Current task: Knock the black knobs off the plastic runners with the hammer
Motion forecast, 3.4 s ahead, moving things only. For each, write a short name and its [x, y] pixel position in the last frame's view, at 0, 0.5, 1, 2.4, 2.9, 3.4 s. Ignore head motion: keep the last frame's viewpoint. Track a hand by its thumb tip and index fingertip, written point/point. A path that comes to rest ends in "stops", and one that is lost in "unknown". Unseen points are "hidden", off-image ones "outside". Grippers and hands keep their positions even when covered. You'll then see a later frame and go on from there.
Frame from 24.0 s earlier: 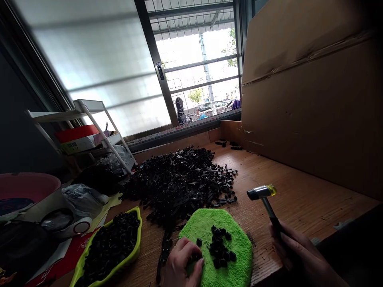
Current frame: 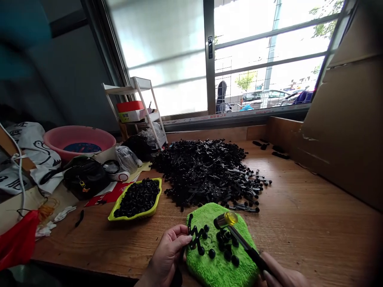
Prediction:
left hand: [193, 235]/[193, 233] [197, 235]/[195, 232] [198, 235]/[193, 233] [194, 227]/[196, 224] [194, 232]/[196, 229] [193, 231]/[195, 228]

